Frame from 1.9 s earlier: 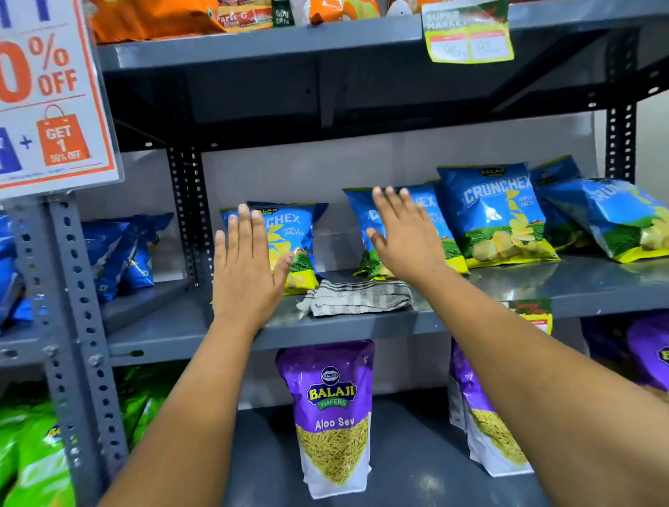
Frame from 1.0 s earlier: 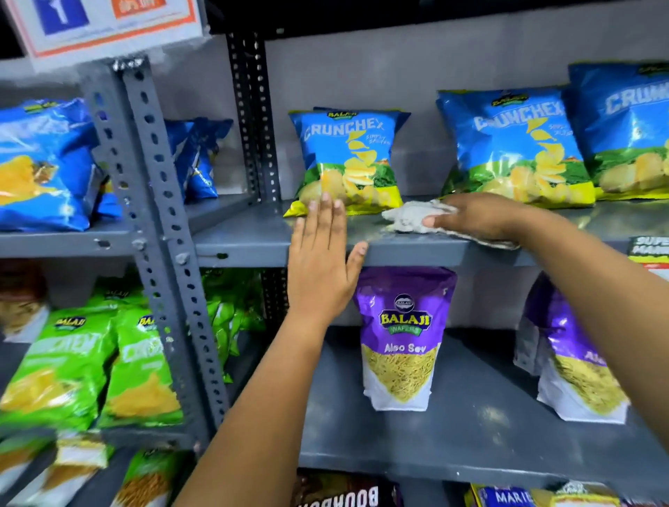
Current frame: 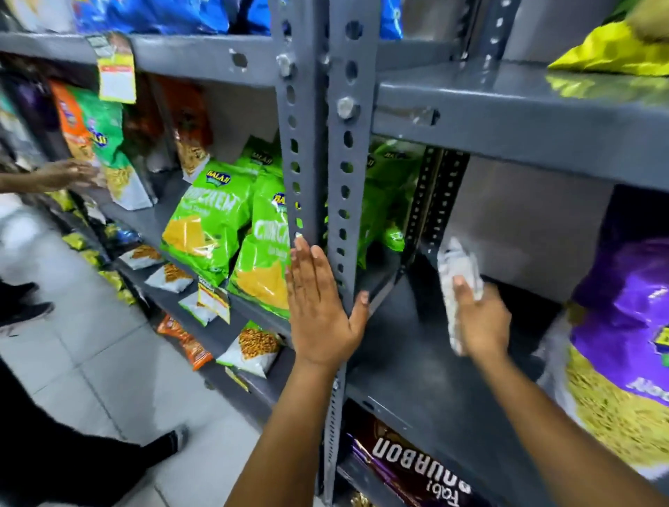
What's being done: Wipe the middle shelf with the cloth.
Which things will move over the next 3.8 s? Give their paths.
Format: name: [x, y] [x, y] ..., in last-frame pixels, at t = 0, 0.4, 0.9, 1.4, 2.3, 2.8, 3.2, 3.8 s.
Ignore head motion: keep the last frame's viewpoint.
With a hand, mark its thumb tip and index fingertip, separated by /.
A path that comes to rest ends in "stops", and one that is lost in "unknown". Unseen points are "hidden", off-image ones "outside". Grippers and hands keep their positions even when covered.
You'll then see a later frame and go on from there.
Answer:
white checkered cloth: [459, 287] [430, 323] [410, 327] [429, 339] [452, 438] [425, 417] outside [466, 334]
right hand: [459, 276]/[467, 289] [432, 314]/[431, 305] [402, 330]/[398, 308] [428, 338]/[426, 320] [456, 450]/[421, 425] [418, 449]/[409, 391] outside [439, 340]/[463, 320]

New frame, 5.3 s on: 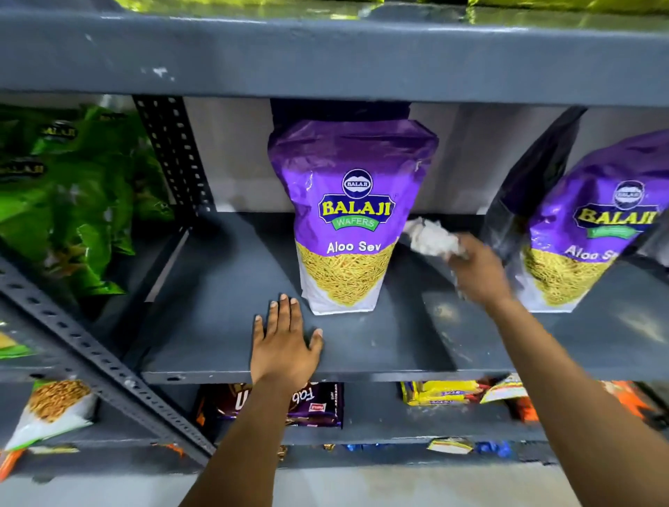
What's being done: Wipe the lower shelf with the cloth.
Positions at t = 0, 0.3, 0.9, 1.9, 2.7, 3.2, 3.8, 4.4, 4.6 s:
white checkered cloth: [437, 245] [421, 256] [431, 299] [411, 335] [379, 360] [467, 350] [565, 359] [598, 240] [589, 245]
left hand: [318, 323]/[291, 292] [318, 329]/[290, 293] [321, 324]/[291, 295] [316, 325]/[292, 294] [316, 323]/[292, 292] [349, 357]/[327, 335] [495, 318]/[468, 296] [506, 311]/[471, 292] [507, 319]/[469, 318]
right hand: [440, 252]/[442, 240] [404, 243]/[412, 235] [410, 307]/[403, 286] [344, 362]/[372, 310] [352, 345]/[369, 309] [474, 323]/[468, 312] [560, 339]/[539, 316] [592, 253]/[565, 248] [585, 240]/[569, 242]

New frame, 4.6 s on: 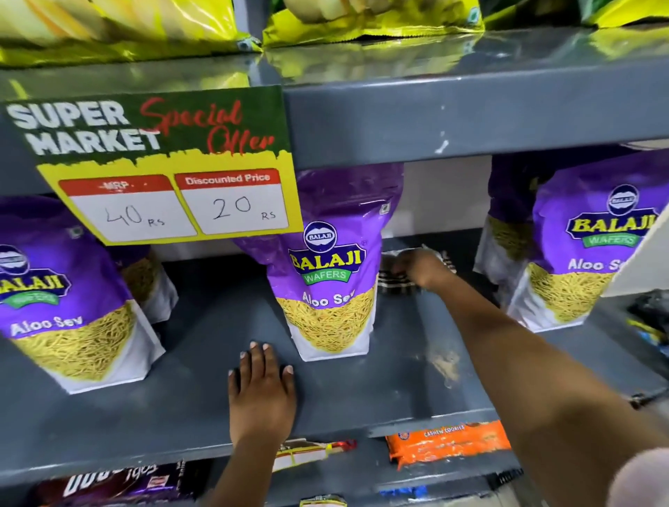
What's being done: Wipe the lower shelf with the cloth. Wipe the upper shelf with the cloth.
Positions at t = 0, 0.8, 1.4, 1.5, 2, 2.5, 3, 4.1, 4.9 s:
white checkered cloth: [410, 270] [443, 352] [513, 396] [561, 416] [429, 391] [586, 379] [344, 415] outside hidden
left hand: [288, 372]/[271, 369] [284, 366]/[265, 341] [283, 367]/[265, 342] [282, 366]/[264, 342] [283, 367]/[266, 343] [282, 365]/[266, 341] [134, 456]/[136, 422] outside outside
right hand: [401, 266]/[394, 268] [432, 379]/[415, 358] [477, 399]/[492, 369] [519, 412]/[537, 383] [409, 447]/[403, 405] [543, 379]/[569, 366] [301, 429]/[335, 388] outside unknown

